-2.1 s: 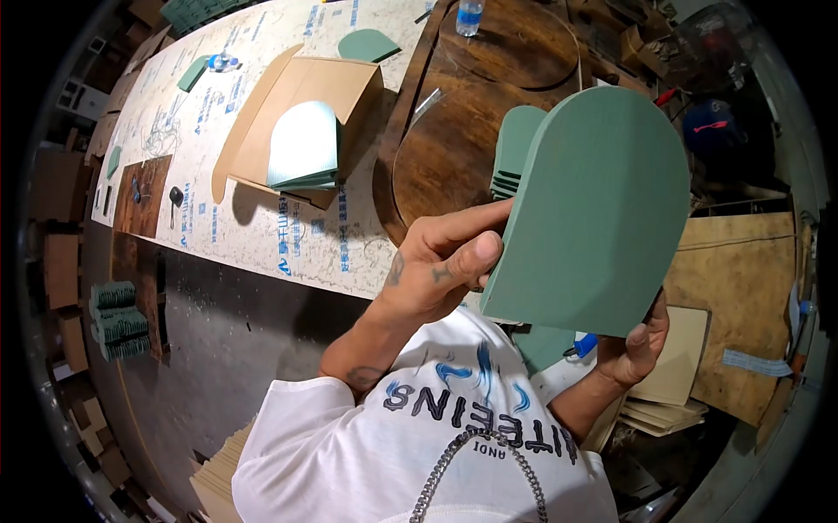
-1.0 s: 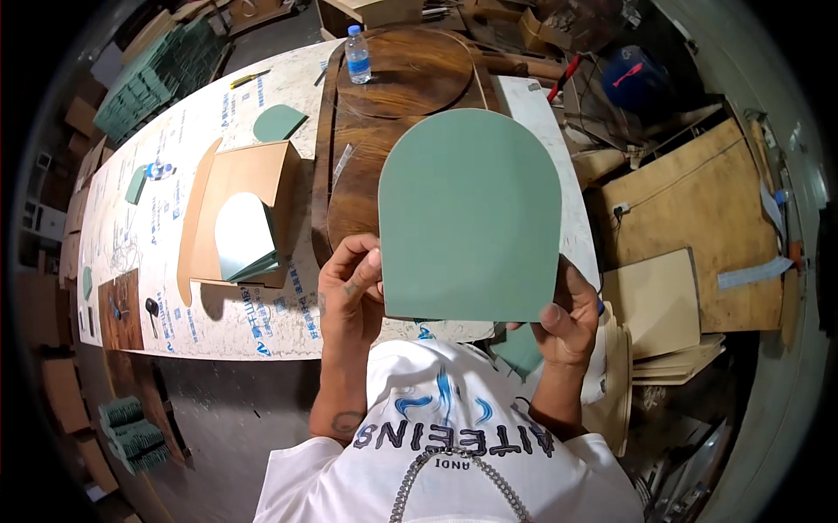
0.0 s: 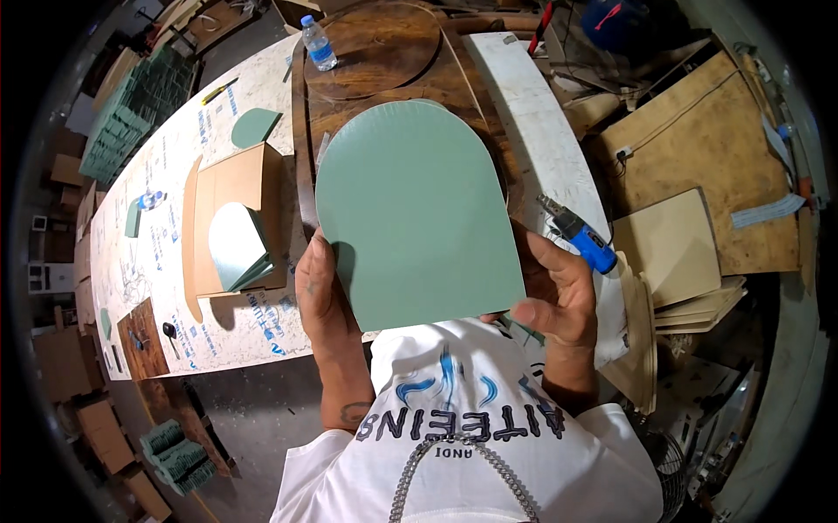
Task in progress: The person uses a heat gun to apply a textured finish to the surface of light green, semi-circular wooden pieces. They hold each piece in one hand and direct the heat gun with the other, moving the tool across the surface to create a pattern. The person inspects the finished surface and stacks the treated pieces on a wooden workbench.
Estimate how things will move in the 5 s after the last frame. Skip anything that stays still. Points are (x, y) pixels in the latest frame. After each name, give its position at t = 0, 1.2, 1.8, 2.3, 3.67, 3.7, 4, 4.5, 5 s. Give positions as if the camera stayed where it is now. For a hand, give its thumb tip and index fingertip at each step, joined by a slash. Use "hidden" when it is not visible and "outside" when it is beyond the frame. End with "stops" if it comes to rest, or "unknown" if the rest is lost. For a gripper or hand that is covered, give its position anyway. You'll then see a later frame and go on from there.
light green arch-shaped wooden piece: (418, 218) (361, 236) (338, 225) (335, 217) (345, 226) (345, 226) (343, 225) (346, 227) (351, 229)
blue and black heat gun: (583, 237) (579, 234) (647, 207) (667, 211) (673, 263) stops
left hand: (316, 245)/(348, 215) (292, 268)/(318, 237) (273, 264)/(297, 235) (275, 259)/(291, 233) (274, 272)/(294, 232) (274, 273)/(294, 232) stops
right hand: (518, 313)/(504, 228) (575, 249)/(589, 261) (644, 236)/(637, 240) (656, 235)/(661, 230) (688, 271)/(709, 255) (688, 271)/(710, 255) (689, 272)/(711, 255) (693, 273)/(713, 256) (696, 276)/(716, 259)

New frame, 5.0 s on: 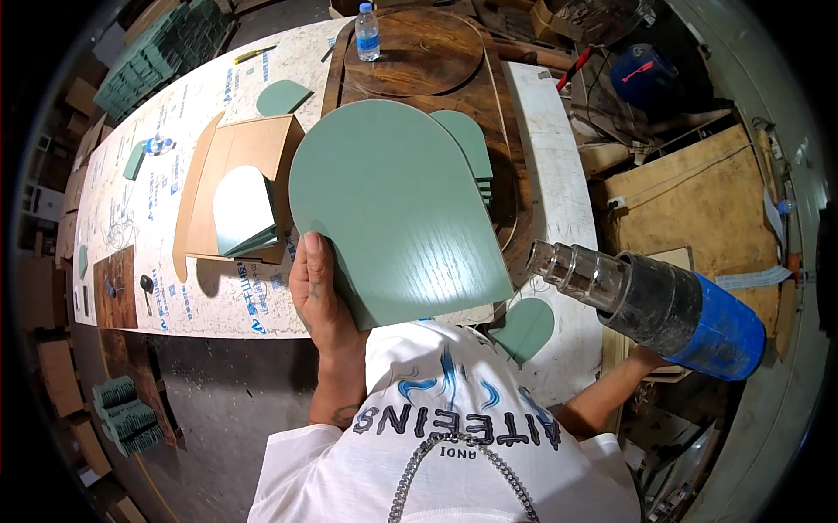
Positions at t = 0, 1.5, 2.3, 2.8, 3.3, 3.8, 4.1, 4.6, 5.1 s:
light green arch-shaped wooden piece: (394, 216) (408, 226) (396, 219) (391, 217) (398, 222) (412, 228) (418, 234) (405, 221) (385, 211)
blue and black heat gun: (663, 310) hidden hidden hidden hidden hidden hidden (639, 315) (637, 313)
left hand: (310, 247)/(331, 209) (316, 249)/(341, 217) (313, 252)/(332, 208) (310, 248)/(331, 210) (315, 250)/(338, 210) (323, 246)/(347, 211) (331, 248)/(352, 220) (320, 239)/(341, 211) (306, 233)/(325, 201)

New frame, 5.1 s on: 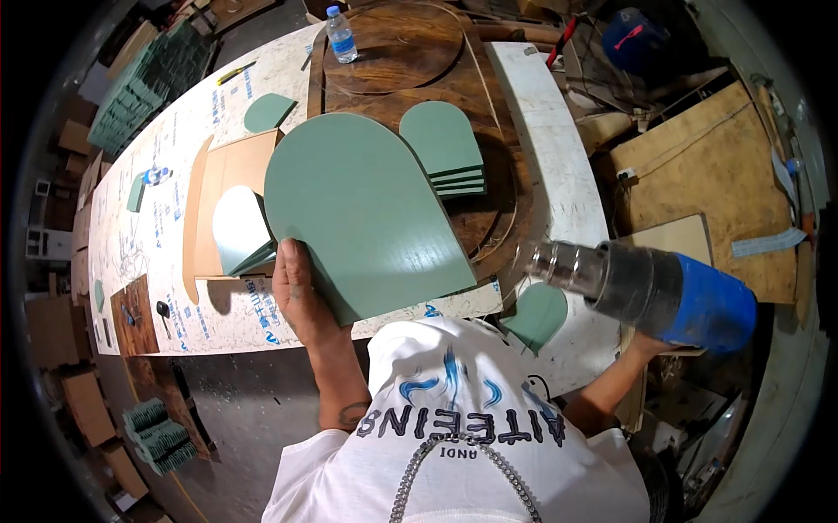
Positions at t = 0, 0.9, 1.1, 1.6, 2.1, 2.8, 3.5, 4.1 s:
light green arch-shaped wooden piece: (363, 220) (347, 230) (349, 231) (393, 238) (399, 250) (383, 242) (367, 234) (359, 233)
blue and black heat gun: (648, 293) (584, 255) (583, 252) (573, 260) stops
left hand: (286, 253)/(303, 218) (281, 262)/(295, 227) (284, 262)/(298, 227) (306, 260)/(336, 224) (310, 272)/(339, 236) (298, 276)/(324, 232) (289, 279)/(314, 228) (285, 286)/(299, 232)
right hand: (657, 293)/(685, 282) (570, 266)/(577, 270) (581, 269)/(581, 284) (490, 377)/(531, 224) (472, 384)/(501, 246) (460, 362)/(483, 248) (457, 345)/(475, 259) (458, 325)/(478, 267)

